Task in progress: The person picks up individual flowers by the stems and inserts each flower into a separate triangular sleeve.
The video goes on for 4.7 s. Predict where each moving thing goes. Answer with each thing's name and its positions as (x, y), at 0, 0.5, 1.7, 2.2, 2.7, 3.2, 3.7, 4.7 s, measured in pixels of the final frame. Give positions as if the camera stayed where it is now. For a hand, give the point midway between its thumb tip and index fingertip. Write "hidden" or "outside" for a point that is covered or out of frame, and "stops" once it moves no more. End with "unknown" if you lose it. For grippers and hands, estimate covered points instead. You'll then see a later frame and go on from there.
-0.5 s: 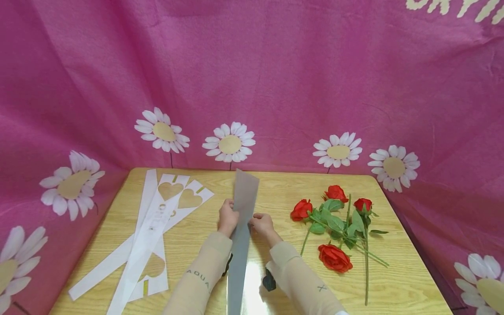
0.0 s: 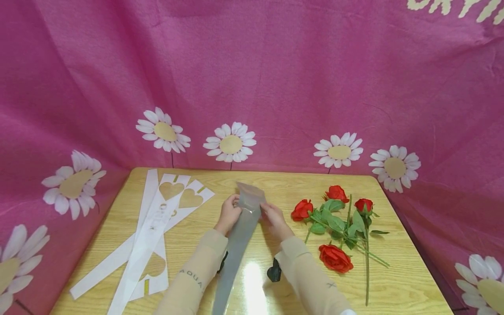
grey triangular flower sleeve: (243, 233) (242, 224) (234, 231) (217, 235) stops
left hand: (245, 202) (248, 204) (244, 213) (255, 213) (267, 215) stops
right hand: (262, 201) (282, 189) (280, 217) (278, 219) (270, 222) (266, 224) stops

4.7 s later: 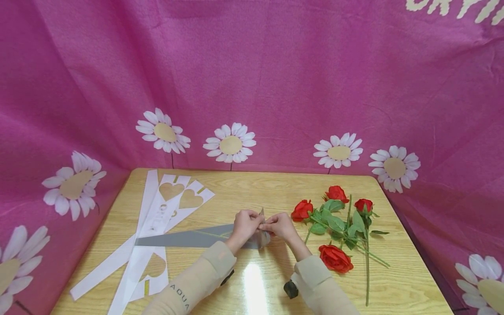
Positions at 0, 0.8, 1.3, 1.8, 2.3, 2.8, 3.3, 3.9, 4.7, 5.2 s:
red rose with stem: (326, 223) (326, 223) (326, 223) (326, 223) (326, 223) (326, 223) (315, 218) (314, 217) (316, 208) (316, 195)
right hand: (264, 223) (268, 220) (273, 219) (273, 217) (308, 201) (320, 212) (319, 214) (317, 213) (316, 204) (313, 188)

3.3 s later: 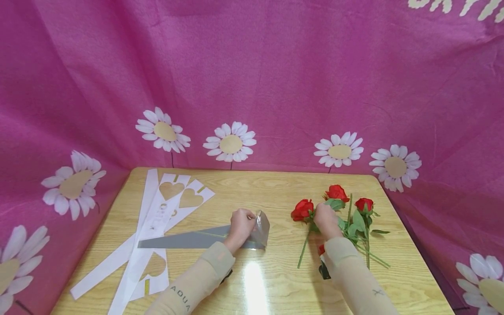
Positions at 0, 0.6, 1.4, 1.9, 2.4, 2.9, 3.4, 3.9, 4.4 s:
red rose with stem: (316, 218) (315, 217) (316, 208) (317, 195) (322, 189) (324, 188) (325, 186) (311, 182) (296, 186)
right hand: (319, 213) (318, 212) (316, 204) (314, 188) (319, 177) (325, 175) (332, 173) (316, 171) (299, 179)

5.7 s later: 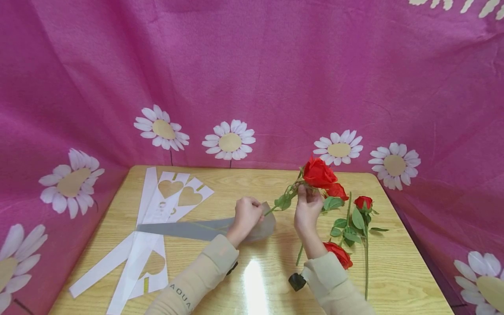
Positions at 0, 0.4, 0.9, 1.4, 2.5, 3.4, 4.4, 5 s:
grey triangular flower sleeve: (218, 228) (223, 231) (224, 230) (222, 230) (221, 227) (223, 224) (238, 222) (238, 220)
red rose with stem: (293, 191) (286, 196) (280, 200) (276, 200) (269, 213) (271, 209) (265, 197) (261, 196)
left hand: (265, 205) (268, 200) (271, 197) (271, 195) (272, 194) (272, 189) (262, 179) (263, 174)
right hand: (301, 182) (295, 188) (288, 194) (284, 198) (276, 205) (287, 196) (289, 187) (285, 182)

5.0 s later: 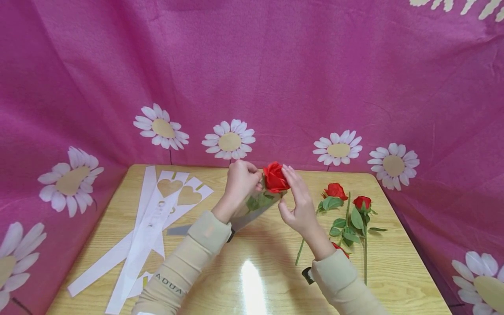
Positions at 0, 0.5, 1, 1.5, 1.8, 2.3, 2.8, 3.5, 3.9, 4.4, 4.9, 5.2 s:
grey triangular flower sleeve: (238, 220) (237, 216) (239, 215) (241, 214) (241, 214) (242, 214) (226, 209) (227, 210) (240, 213) (242, 215) (256, 225) (267, 228)
red rose with stem: (261, 196) (257, 199) (254, 202) (253, 205) (253, 206) (254, 205) (257, 206) (260, 205) (263, 203) (273, 196) (277, 187) (275, 187)
left hand: (264, 174) (266, 174) (268, 174) (270, 175) (270, 176) (272, 177) (275, 179) (276, 179) (258, 189) (255, 193) (263, 194) (265, 200)
right hand: (285, 181) (272, 190) (270, 192) (269, 195) (269, 196) (281, 196) (266, 209) (264, 213) (272, 212) (282, 200) (286, 188) (284, 190)

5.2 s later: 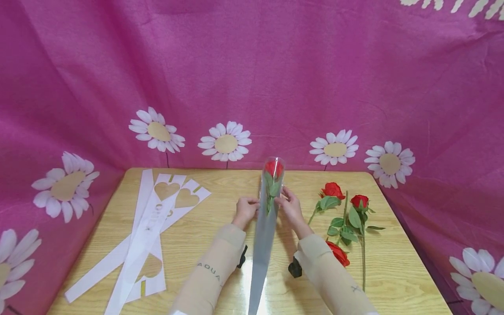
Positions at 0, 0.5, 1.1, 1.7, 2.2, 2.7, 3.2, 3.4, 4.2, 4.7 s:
grey triangular flower sleeve: (265, 229) (277, 235) (282, 234) (282, 234) (278, 235) (283, 234) stops
left hand: (263, 201) (272, 204) (278, 202) (278, 206) (258, 207) (225, 206) (183, 210) (168, 212) (155, 224) (157, 223)
right hand: (281, 191) (281, 193) (285, 192) (283, 193) (272, 194) (243, 213) (215, 227) (203, 232) (168, 244) (167, 240)

